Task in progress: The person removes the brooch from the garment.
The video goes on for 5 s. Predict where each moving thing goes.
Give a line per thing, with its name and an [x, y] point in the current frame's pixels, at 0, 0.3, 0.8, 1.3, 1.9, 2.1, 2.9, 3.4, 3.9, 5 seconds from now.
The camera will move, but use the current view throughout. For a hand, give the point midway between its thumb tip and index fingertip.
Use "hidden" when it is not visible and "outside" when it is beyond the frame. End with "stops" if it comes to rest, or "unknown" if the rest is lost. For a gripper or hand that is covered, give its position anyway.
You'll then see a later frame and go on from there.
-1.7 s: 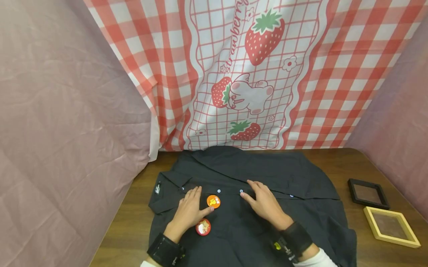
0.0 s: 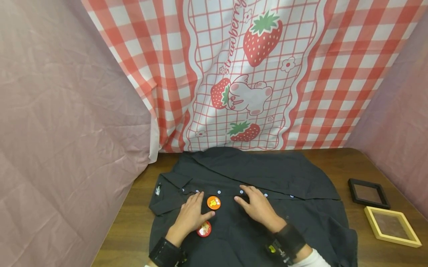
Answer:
right hand: [241, 191] [240, 192] [239, 192] [236, 193] [232, 195] [231, 195] [226, 199] [225, 199] [223, 200] [219, 200]

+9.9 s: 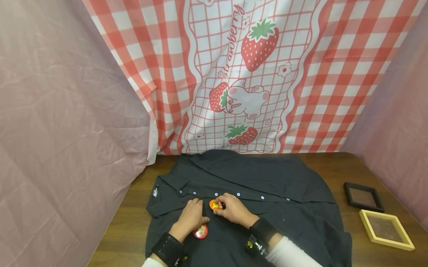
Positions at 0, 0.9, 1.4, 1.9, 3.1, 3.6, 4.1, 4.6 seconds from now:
left hand: [210, 210] [210, 210] [210, 209] [211, 210] [216, 201] [218, 199] stops

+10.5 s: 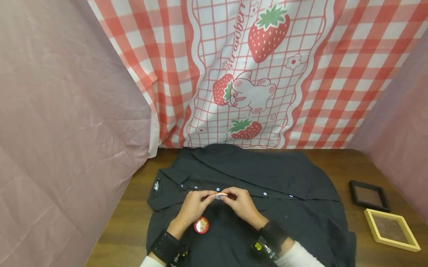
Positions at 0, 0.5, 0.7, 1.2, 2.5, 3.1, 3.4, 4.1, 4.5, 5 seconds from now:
round orange brooch: [221, 196] [221, 195] [221, 196] [222, 197] [225, 201] [225, 202] [226, 202] [227, 201] [229, 201] [231, 200]
right hand: [224, 196] [224, 196] [223, 196] [224, 196] [227, 203] [227, 203] [227, 203] [228, 202] [230, 202] [232, 202]

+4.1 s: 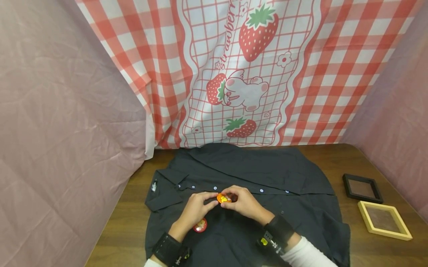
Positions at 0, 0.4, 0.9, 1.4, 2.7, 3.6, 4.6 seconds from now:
round orange brooch: [223, 199] [226, 198] [227, 197] [229, 197] [235, 195] [240, 195] [246, 194]
right hand: [224, 199] [227, 200] [228, 199] [230, 199] [235, 197] [240, 197] [247, 195]

